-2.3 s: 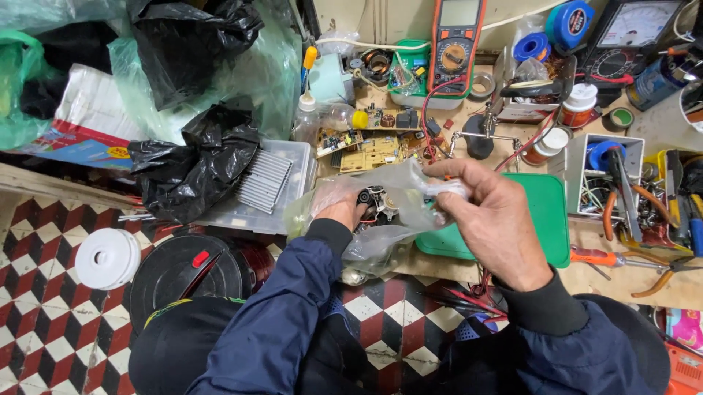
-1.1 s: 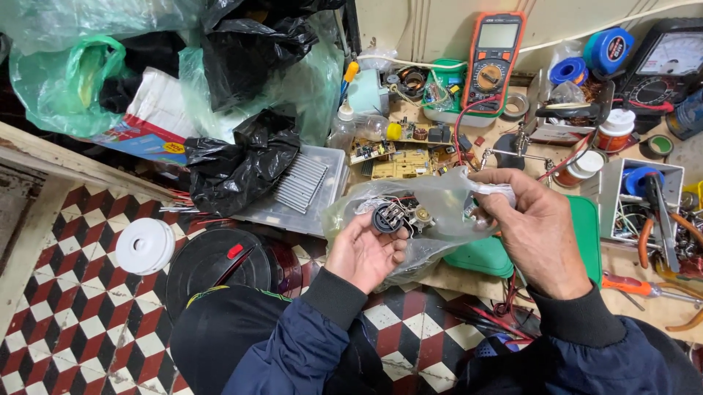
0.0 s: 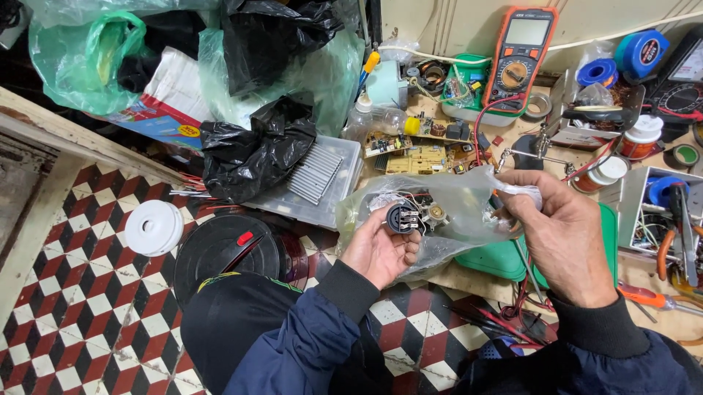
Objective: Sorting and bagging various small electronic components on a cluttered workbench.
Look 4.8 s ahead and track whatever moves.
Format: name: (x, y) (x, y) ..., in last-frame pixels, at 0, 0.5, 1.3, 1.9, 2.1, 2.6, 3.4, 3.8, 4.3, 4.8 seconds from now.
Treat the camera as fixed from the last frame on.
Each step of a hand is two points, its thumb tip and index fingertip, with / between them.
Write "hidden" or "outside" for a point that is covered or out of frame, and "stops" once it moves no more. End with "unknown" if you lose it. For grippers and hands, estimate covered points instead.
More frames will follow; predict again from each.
translucent plastic bag of components: (431, 219) (430, 220) (429, 220) (430, 220) (430, 220) (430, 220) (429, 222) (430, 222) (427, 224) (414, 227)
small round black rotary switch: (402, 218) (394, 221) (390, 222) (393, 225) (393, 225) (393, 224) (415, 228) (410, 226) (410, 224) (404, 230)
left hand: (387, 210)/(411, 206) (383, 205)/(413, 217) (380, 204)/(404, 223) (387, 206)/(408, 225) (387, 206)/(408, 227) (387, 206)/(410, 227) (425, 242)/(408, 218) (418, 239)/(406, 214) (418, 236)/(405, 216) (337, 227)/(349, 227)

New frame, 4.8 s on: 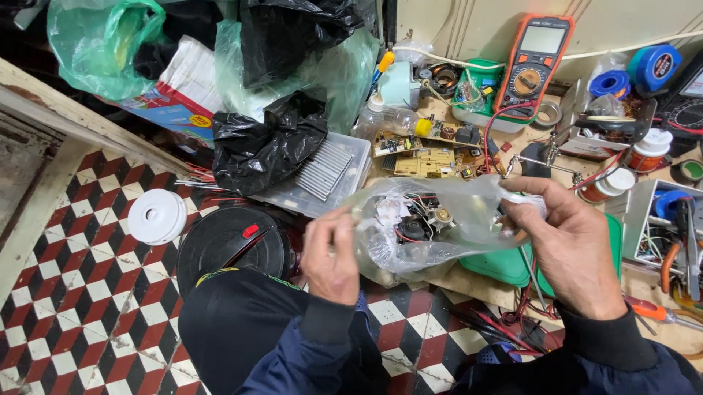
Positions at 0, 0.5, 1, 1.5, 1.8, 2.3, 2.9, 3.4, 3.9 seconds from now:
translucent plastic bag of components: (423, 227) (398, 229) (420, 226) (421, 249) (433, 235) (419, 230) (391, 227) (408, 225) (420, 239)
left hand: (347, 224)/(358, 225) (348, 225)/(344, 231) (376, 229)/(377, 228) (407, 202)/(395, 206) (418, 225)/(408, 168) (404, 196)/(410, 191) (446, 237)/(453, 237) (419, 199)/(429, 194) (433, 169)/(441, 178)
right hand: (513, 208)/(503, 187) (446, 231)/(438, 197) (507, 188)/(498, 167) (435, 237)/(439, 206) (460, 202)/(449, 202) (483, 228)/(462, 203) (423, 181)/(418, 172) (445, 183)/(453, 153) (470, 190)/(471, 174)

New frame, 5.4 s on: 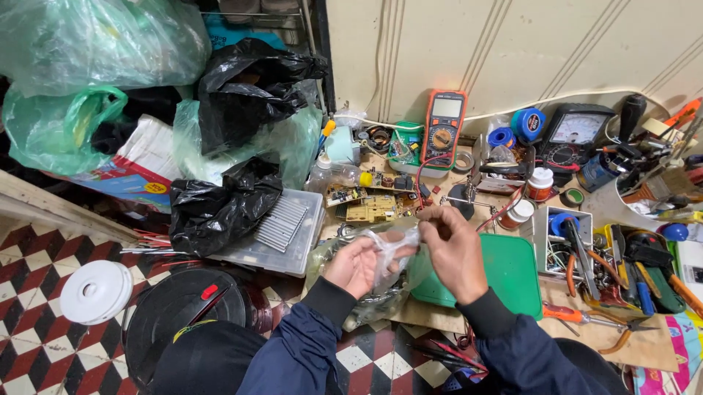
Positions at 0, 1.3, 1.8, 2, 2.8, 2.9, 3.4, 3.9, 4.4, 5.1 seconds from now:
translucent plastic bag of components: (368, 280) (358, 281) (365, 273) (362, 276) (371, 276) (376, 267) (370, 265) (363, 282) (362, 278) (359, 283)
left hand: (375, 236)/(396, 233) (373, 250)/(393, 261) (375, 309)/(385, 327) (350, 319)/(363, 338) (325, 293)/(323, 287) (342, 284)/(348, 284) (333, 245)/(333, 249) (404, 299)/(379, 230) (371, 236)/(359, 274) (368, 233)/(375, 255)
right hand: (422, 227)/(418, 219) (381, 246)/(385, 262) (414, 228)/(410, 232) (404, 228)/(409, 233) (375, 268)/(372, 258) (353, 264)/(353, 265) (400, 236)/(427, 213) (399, 258)/(390, 244) (386, 254)/(388, 259) (373, 293)/(369, 286)

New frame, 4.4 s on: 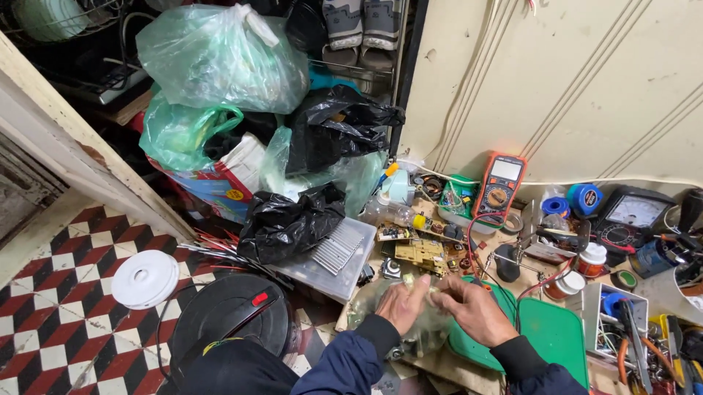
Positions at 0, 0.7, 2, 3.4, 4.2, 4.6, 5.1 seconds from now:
translucent plastic bag of components: (409, 318) (404, 323) (399, 307) (422, 319) (416, 321) (416, 329) (410, 328)
left hand: (423, 279)/(405, 314) (417, 276)/(419, 299) (413, 312)/(400, 333) (430, 318)/(436, 313) (426, 324)/(428, 313) (408, 327)/(421, 315) (421, 315)/(416, 307)
right hand: (437, 299)/(437, 305) (420, 335)/(419, 327) (431, 281)/(440, 295) (431, 285)/(437, 297) (437, 323)/(440, 339) (431, 311)/(421, 308) (426, 315)/(414, 312)

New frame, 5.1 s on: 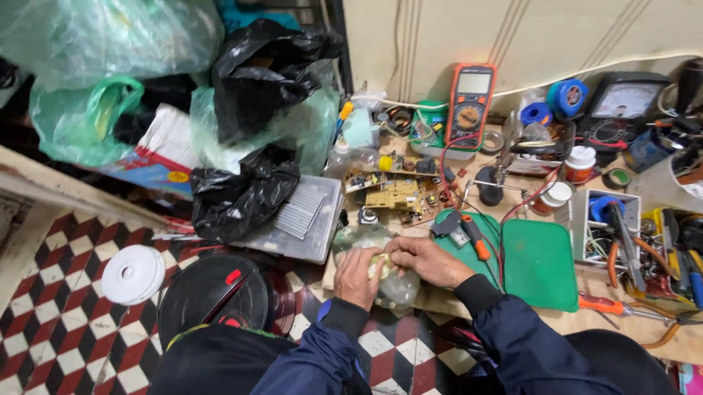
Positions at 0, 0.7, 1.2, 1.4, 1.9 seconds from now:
translucent plastic bag of components: (379, 272) (375, 267) (372, 265) (373, 268) (355, 237)
left hand: (388, 258)/(382, 250) (386, 281)/(372, 299) (366, 274)/(368, 285) (353, 271)/(352, 276) (350, 250)/(342, 225)
right hand: (394, 256)/(383, 255) (393, 262)/(396, 257) (389, 276)/(381, 256) (388, 279)/(383, 265) (363, 222)/(364, 210)

